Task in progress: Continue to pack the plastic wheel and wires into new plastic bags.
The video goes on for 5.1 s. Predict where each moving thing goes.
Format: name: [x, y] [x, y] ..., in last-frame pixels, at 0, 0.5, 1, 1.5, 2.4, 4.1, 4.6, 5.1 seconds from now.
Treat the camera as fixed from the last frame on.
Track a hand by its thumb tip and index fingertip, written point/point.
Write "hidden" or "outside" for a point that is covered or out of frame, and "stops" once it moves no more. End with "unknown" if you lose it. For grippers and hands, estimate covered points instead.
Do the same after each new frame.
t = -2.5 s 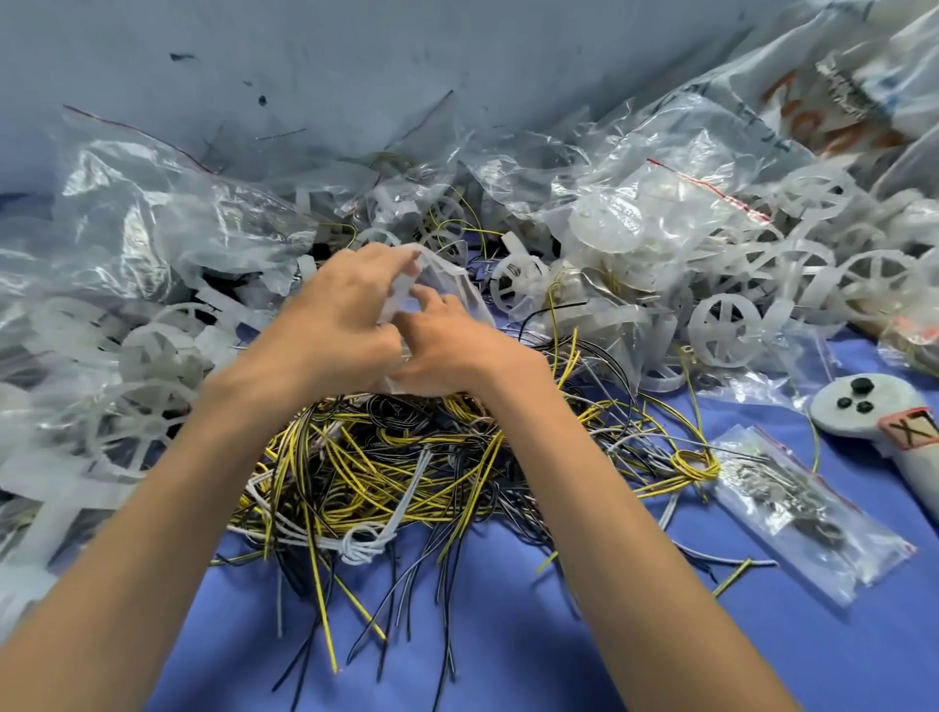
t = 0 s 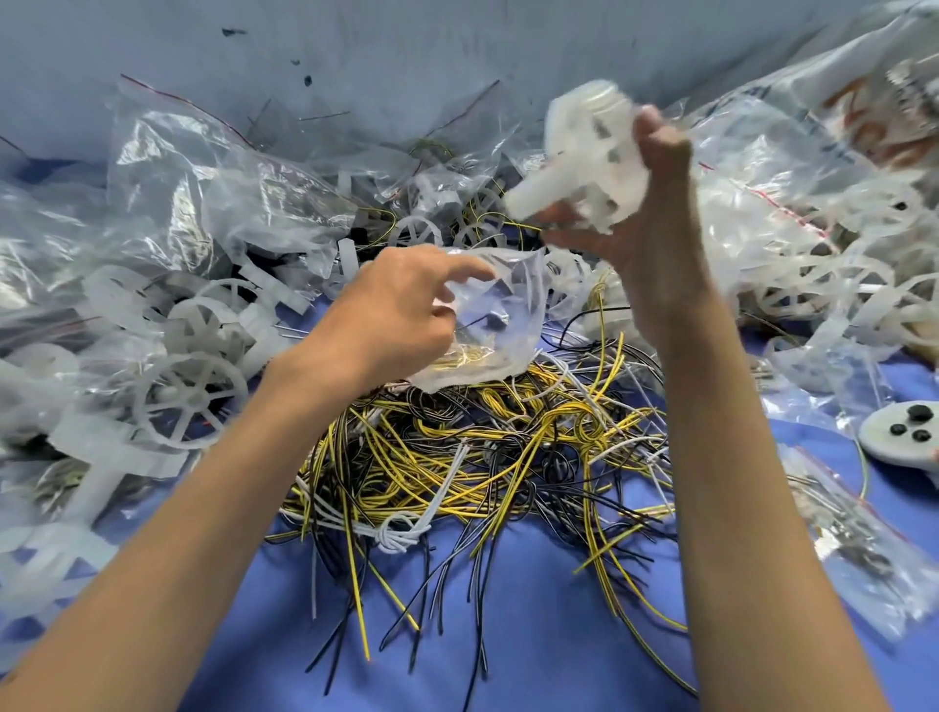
clear zip bag: [484, 320] [495, 319] [451, 318] [481, 325] [480, 317] hidden hidden [484, 332]
white plastic wheel with T-shaped stem: [587, 154] [476, 236] [487, 267] [488, 301] [478, 321] hidden hidden hidden
white spoked plastic wheel: [188, 399] [188, 399] [188, 399] [188, 399] [188, 399] [164, 418] [175, 410] [383, 237]
left hand: [442, 305]/[493, 260] [446, 301]/[484, 260] [415, 303]/[499, 225] [462, 333]/[520, 255] [447, 305]/[489, 232] unknown
right hand: [661, 134]/[599, 140] [466, 206]/[477, 183] [471, 203]/[468, 269] [450, 318]/[471, 267] [473, 332]/[470, 256] [149, 467]/[161, 337] [190, 375]/[163, 350] [384, 244]/[406, 229]

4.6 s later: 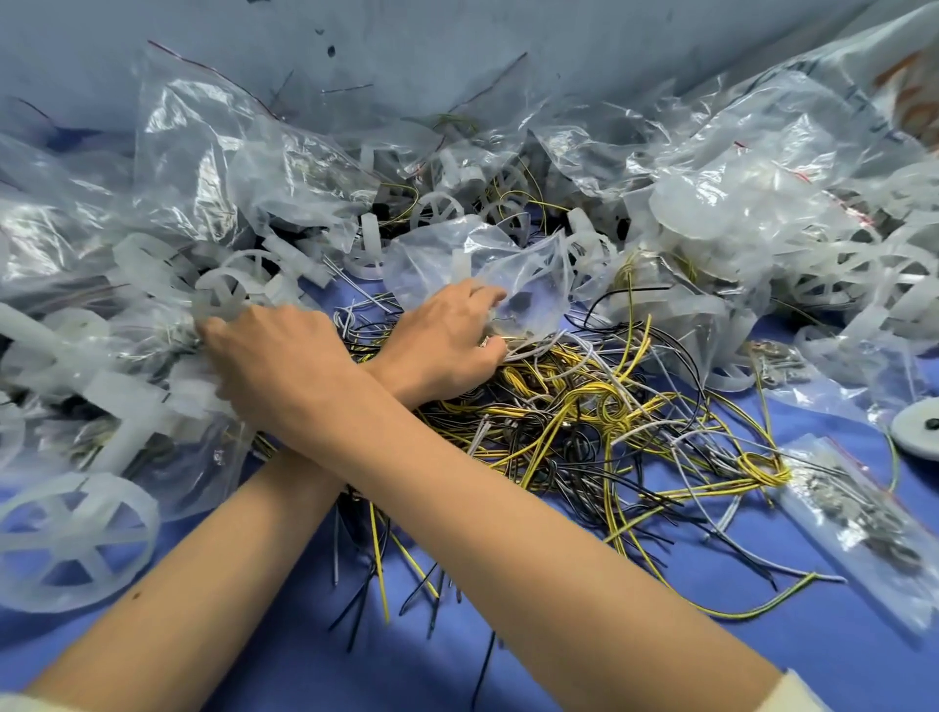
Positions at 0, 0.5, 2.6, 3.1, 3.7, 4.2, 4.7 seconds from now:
clear zip bag: hidden [507, 311] [447, 317] [424, 313] [450, 321] [427, 318] [413, 324]
white spoked plastic wheel: [205, 374] [415, 203] [378, 353] hidden hidden hidden hidden
small black ring: hidden hidden hidden [519, 288] [494, 293] [471, 298] [447, 326]
right hand: [219, 342]/[192, 317] [414, 214]/[437, 200] [410, 327]/[400, 311] [518, 237]/[491, 240] [544, 260]/[522, 271] [463, 279]/[464, 283] [463, 308]/[439, 292]

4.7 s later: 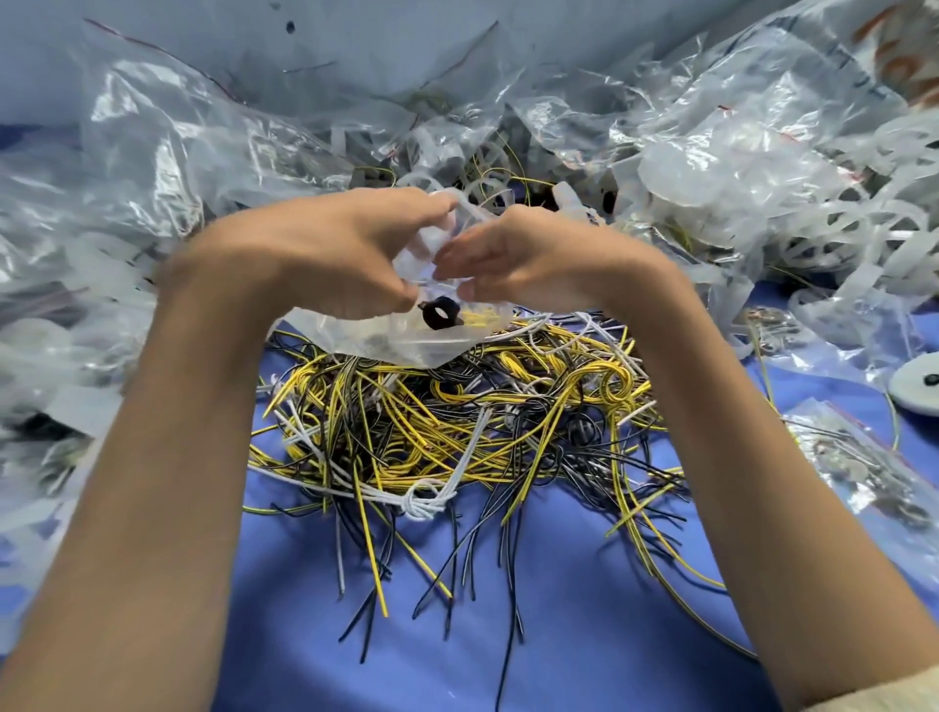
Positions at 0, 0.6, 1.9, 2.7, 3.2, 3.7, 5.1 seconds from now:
clear zip bag: [403, 311] [395, 309] [413, 288] [403, 331] [387, 316] [418, 312] [391, 296]
white wire bundle: hidden hidden [561, 237] [559, 211] [519, 226] [516, 207] hidden
left hand: [407, 290]/[461, 228] [399, 281]/[460, 203] [430, 278]/[455, 204] [527, 237]/[509, 287] [492, 242]/[486, 291] [512, 191]/[518, 241] [411, 221]/[478, 193]
right hand: [455, 292]/[428, 276] [428, 311]/[416, 287] [583, 229]/[556, 212] [555, 185]/[558, 223] [564, 226]/[551, 241] [456, 221]/[455, 210] [425, 304]/[412, 285]

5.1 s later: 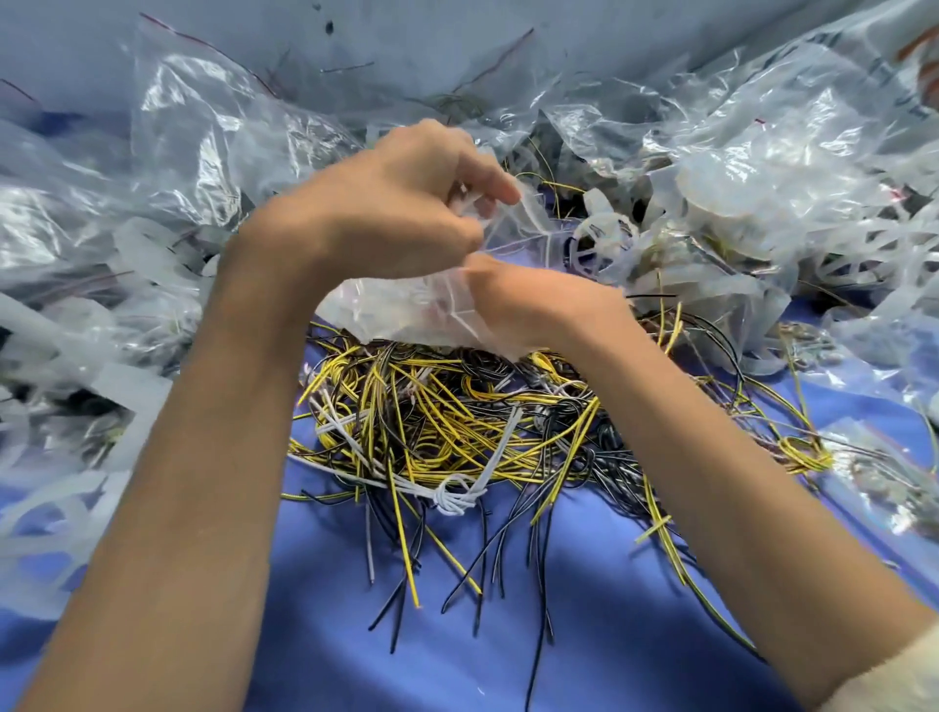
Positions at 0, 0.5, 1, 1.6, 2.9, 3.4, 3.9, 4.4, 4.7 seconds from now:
clear zip bag: [433, 291] [411, 285] [432, 281] [428, 250] [431, 254] [430, 263] [447, 299] [429, 290] [410, 297]
black wire bundle: hidden hidden hidden [490, 360] [520, 339] [543, 267] [536, 234] [514, 247] [469, 279]
left hand: [458, 217]/[524, 193] [442, 221]/[529, 195] [437, 216]/[507, 201] [395, 155]/[445, 130] [402, 172]/[454, 148] [417, 181]/[463, 156] [477, 234]/[514, 241] [458, 213]/[504, 200] [470, 213]/[510, 197]

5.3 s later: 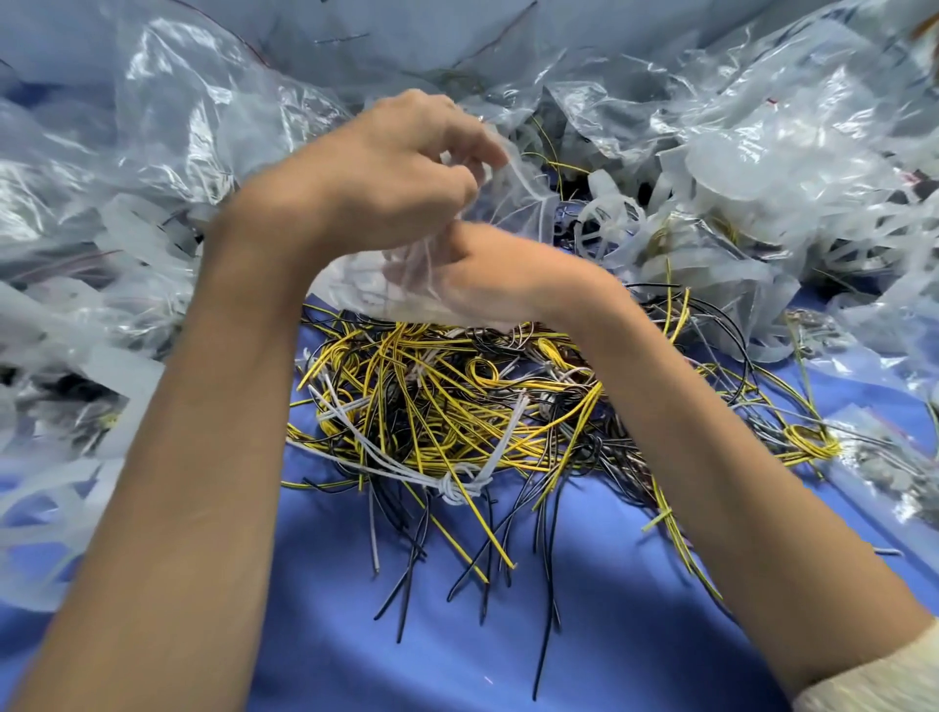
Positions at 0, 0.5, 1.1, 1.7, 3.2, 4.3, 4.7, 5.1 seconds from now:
clear zip bag: [425, 264] [446, 232] [439, 228] [431, 240] [426, 255] [414, 270] stops
yellow wire bundle: [396, 345] [396, 345] [437, 301] [557, 212] [506, 193] [354, 269] [355, 275] [363, 273]
left hand: [465, 182]/[516, 166] [427, 122]/[473, 112] [425, 127]/[470, 117] [437, 137]/[478, 126] [503, 159]/[489, 139] [460, 192]/[522, 182] [462, 215]/[524, 207] [472, 199]/[512, 187]
right hand: [397, 269]/[403, 287] [518, 284]/[502, 278] [466, 294]/[451, 293] [533, 199]/[531, 230] [491, 202]/[453, 168] [407, 269]/[403, 249] [400, 280]/[401, 254] [430, 278]/[412, 269]

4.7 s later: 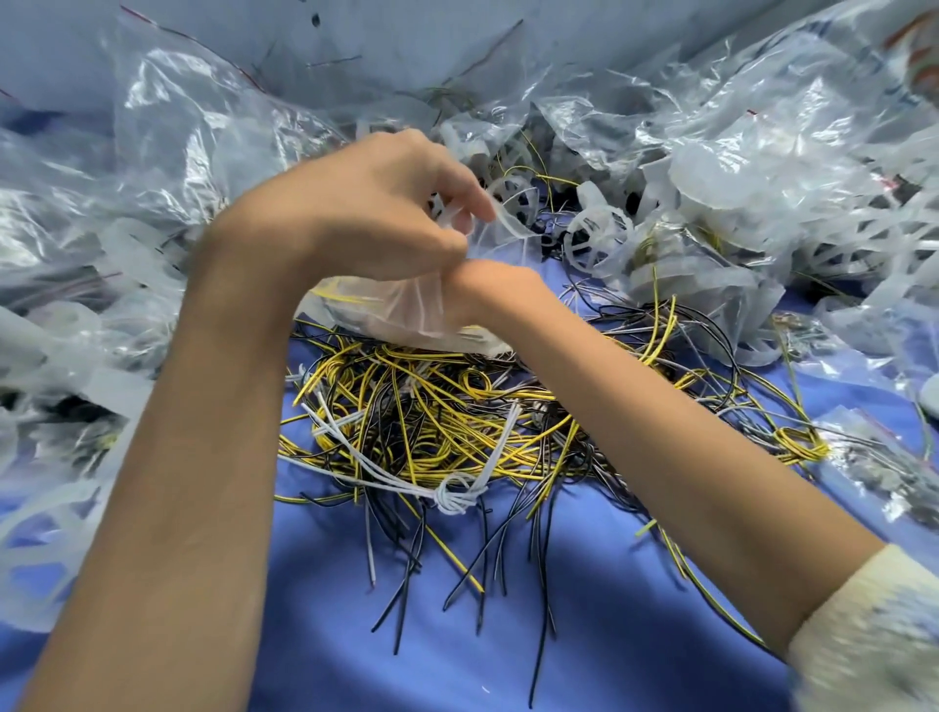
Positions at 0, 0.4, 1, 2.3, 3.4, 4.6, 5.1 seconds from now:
clear zip bag: [408, 294] [404, 289] [424, 310] [419, 307] [435, 315] stops
yellow wire bundle: [345, 297] [352, 298] [424, 319] [412, 322] [426, 326] stops
small bag of metal parts: [836, 349] [836, 349] hidden hidden hidden [844, 405] [814, 308]
left hand: [450, 234]/[509, 224] [459, 218]/[498, 205] [433, 271]/[456, 282] [424, 272]/[458, 274] [450, 289]/[487, 295] [453, 288]/[490, 297] [461, 294]/[499, 303]
right hand: [392, 296]/[394, 270] [422, 293]/[405, 285] [475, 246]/[463, 234] [678, 242]/[651, 241] [792, 314]/[795, 317] [806, 364]/[805, 352] [816, 294]/[806, 243]

